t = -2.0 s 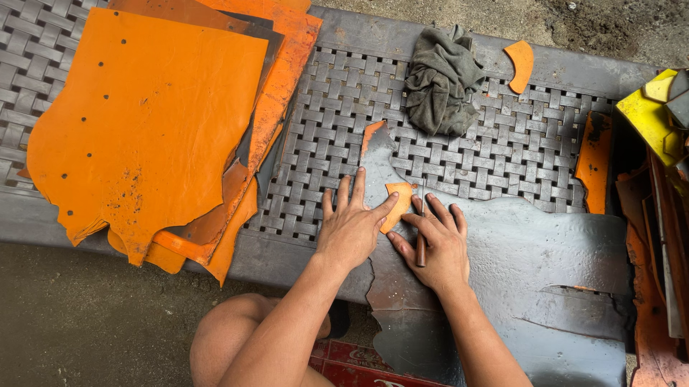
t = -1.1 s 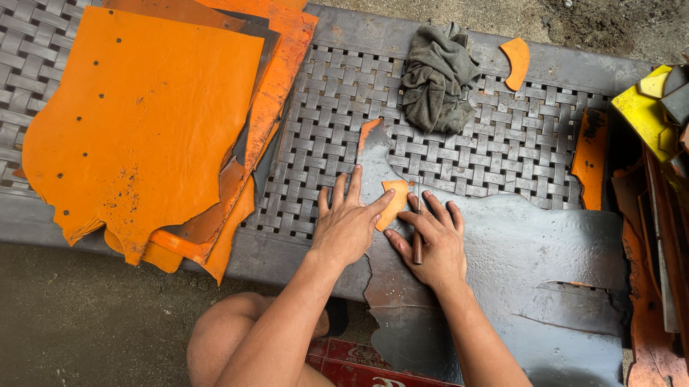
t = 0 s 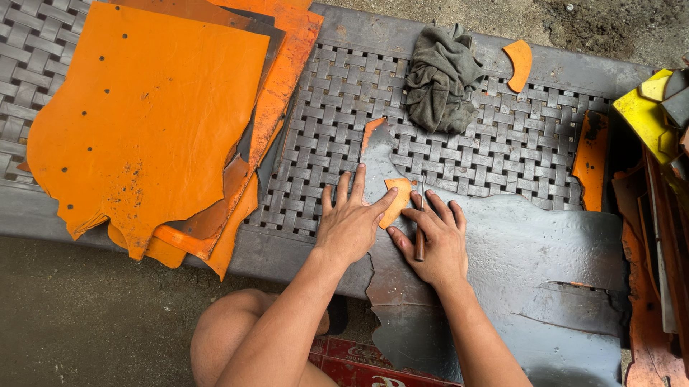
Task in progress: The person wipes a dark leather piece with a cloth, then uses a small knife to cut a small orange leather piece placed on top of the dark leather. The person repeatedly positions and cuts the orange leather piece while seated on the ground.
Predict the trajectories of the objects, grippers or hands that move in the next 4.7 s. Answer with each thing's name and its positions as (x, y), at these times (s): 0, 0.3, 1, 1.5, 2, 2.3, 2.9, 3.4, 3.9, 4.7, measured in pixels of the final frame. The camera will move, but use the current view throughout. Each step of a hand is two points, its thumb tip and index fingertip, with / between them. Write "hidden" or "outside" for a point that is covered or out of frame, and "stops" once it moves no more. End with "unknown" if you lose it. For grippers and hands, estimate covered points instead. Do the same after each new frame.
left hand: (379, 215)/(396, 194) (361, 222)/(395, 192) (378, 208)/(395, 190) (384, 235)/(397, 193) (376, 231)/(397, 193) (377, 229)/(396, 192) (377, 228)/(395, 192) (381, 228)/(396, 192) stops
right hand: (388, 233)/(404, 212) (388, 232)/(404, 213) (392, 227)/(405, 211) (391, 224)/(407, 208) (389, 224)/(405, 208) (389, 224)/(405, 210) (393, 222)/(403, 207) stops

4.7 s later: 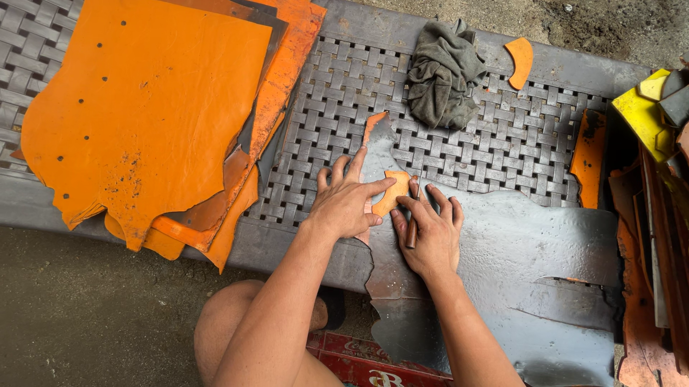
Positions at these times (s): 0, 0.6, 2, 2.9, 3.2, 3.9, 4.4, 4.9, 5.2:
small wooden-handled knife (awl): (413, 224) (412, 224) (451, 203) (427, 134) (429, 133) (468, 169) (464, 172) (440, 223) (406, 266)
left hand: (381, 228)/(393, 184) (379, 227)/(382, 157) (378, 205)/(381, 196) (381, 202)/(386, 189) (381, 202)/(387, 189) (383, 201)/(389, 181) (377, 208)/(391, 176) (378, 207)/(378, 195) (382, 199)/(377, 203)
right hand: (393, 214)/(400, 200) (391, 214)/(399, 201) (435, 182)/(428, 187) (406, 128)/(405, 151) (405, 128)/(403, 151) (448, 153)/(433, 169) (446, 157)/(432, 172) (425, 198)/(421, 213) (391, 238)/(387, 247)

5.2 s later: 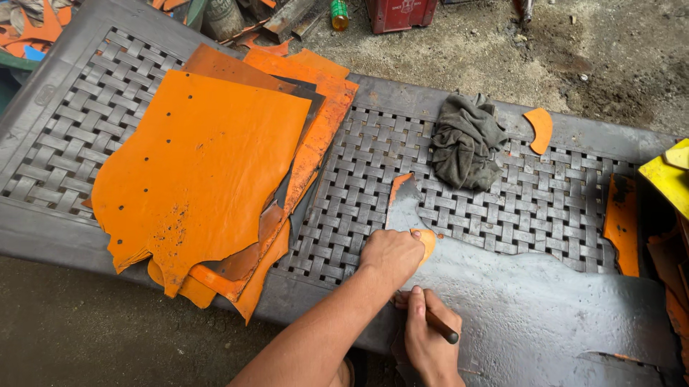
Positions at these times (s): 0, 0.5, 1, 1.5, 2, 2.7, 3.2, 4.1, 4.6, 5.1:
small curved orange leather template: (426, 245) (407, 270) (411, 265) (414, 261) (416, 257) (407, 262) (409, 249) (420, 311) (430, 351) (416, 338)
small wooden-handled knife (awl): (433, 320) (397, 326) (372, 325) (552, 318) (421, 199) (414, 201) (448, 192) (502, 365) (497, 363) (494, 358)
left hand: (407, 253)/(403, 256) (408, 259)/(404, 258) (414, 250)/(413, 253) (421, 245)/(422, 247) (419, 258)/(421, 265) (421, 258)/(421, 264) (430, 265)/(425, 264) (400, 341)/(407, 304) (399, 341)/(416, 331) (410, 331)/(424, 329)
right hand: (418, 291)/(414, 300) (388, 306)/(397, 288) (364, 309)/(386, 281) (528, 260)/(506, 261) (396, 215)/(403, 232) (394, 223)/(407, 235) (417, 188)/(434, 194) (482, 349)/(494, 337) (479, 347)/(490, 335) (479, 342)/(489, 329)

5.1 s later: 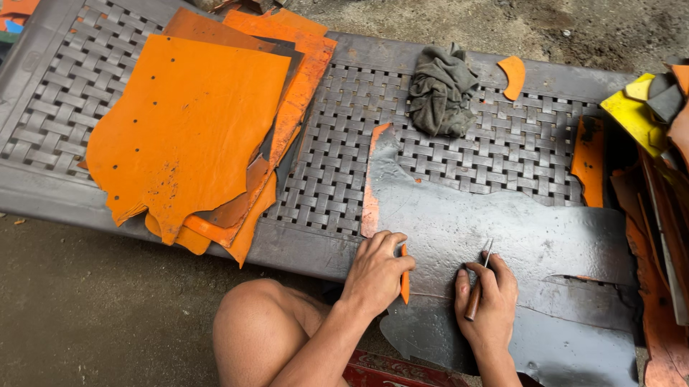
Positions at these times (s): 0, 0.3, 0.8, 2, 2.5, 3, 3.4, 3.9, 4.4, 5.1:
small curved orange leather template: (405, 276) (401, 273) (388, 279) (398, 217) stops
small wooden-handled knife (awl): (477, 288) (483, 251) (442, 227) (419, 248) (415, 246) stops
large dark gray leather sheet: (517, 273) (514, 280) (493, 268) (490, 262) stops
left hand: (398, 270)/(412, 268) (401, 258)/(394, 242) (403, 306)/(371, 283) (389, 241)/(397, 207) (390, 239)/(394, 202) (389, 238)/(395, 206) (377, 215)/(394, 203) (377, 214)/(393, 204) (384, 224)/(393, 205) (386, 227)/(392, 208)
right hand: (463, 275)/(472, 264) (476, 235)/(478, 225) (427, 217)/(437, 213) (392, 245)/(405, 223) (394, 241)/(404, 220) (394, 241)/(403, 219) (392, 240)/(403, 219) stops

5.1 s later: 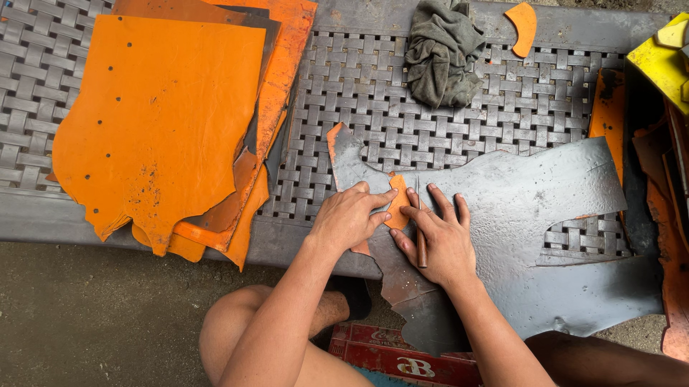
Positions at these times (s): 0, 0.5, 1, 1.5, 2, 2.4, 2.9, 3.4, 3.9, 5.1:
small curved orange leather template: (398, 203) (398, 203) (398, 203) (398, 203) (398, 204) (399, 204) (400, 197) (400, 195) (399, 193) (396, 180)
small wooden-handled knife (awl): (421, 236) (421, 236) (421, 236) (422, 236) (422, 236) (418, 237) (468, 218) (456, 190) (454, 191) (447, 258)
left hand: (389, 218)/(394, 195) (389, 218)/(394, 193) (389, 217)/(395, 194) (388, 218)/(395, 195) (377, 201)/(396, 191) (371, 216)/(393, 189) (383, 218)/(387, 205) (382, 220)/(381, 213) (382, 220)/(378, 217) (391, 210)/(390, 213)
right hand: (392, 234)/(404, 209) (393, 233)/(405, 208) (393, 233)/(404, 208) (393, 233)/(405, 208) (392, 233)/(405, 208) (392, 235)/(403, 209) (445, 194)/(438, 196) (441, 176)/(422, 178) (433, 180)/(419, 185) (428, 237)/(410, 244)

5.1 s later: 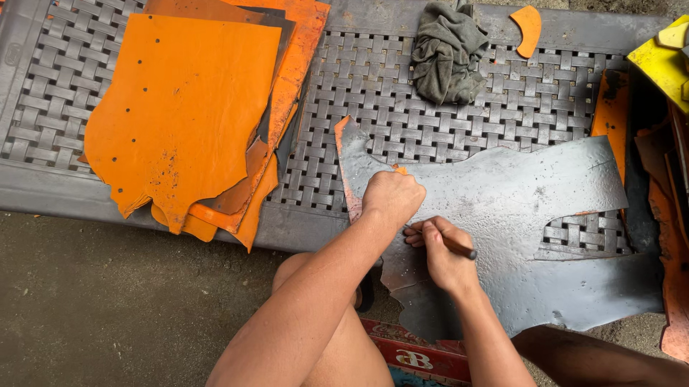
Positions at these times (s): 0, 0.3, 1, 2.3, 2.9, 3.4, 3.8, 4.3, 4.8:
small curved orange leather template: (401, 170) (400, 167) hidden (399, 212) (395, 210) (396, 209) (393, 199) stops
small wooden-handled knife (awl): (447, 243) (464, 244) (405, 254) (389, 157) (392, 155) (381, 151) (377, 141) (402, 121) (407, 121)
left hand: (395, 199)/(394, 202) (398, 192)/(397, 197) (400, 194)/(400, 197) (408, 195)/(408, 206) (407, 194)/(405, 200) (408, 195)/(407, 203) (405, 201)/(404, 189) (400, 202)/(398, 183) (403, 204)/(401, 182)
right hand: (429, 223)/(412, 230) (448, 214)/(439, 208) (389, 233)/(391, 228) (368, 172)/(381, 185) (369, 170)/(382, 185) (366, 173)/(382, 183) (356, 155)/(373, 155) (379, 133)/(392, 150) (385, 132)/(399, 150)

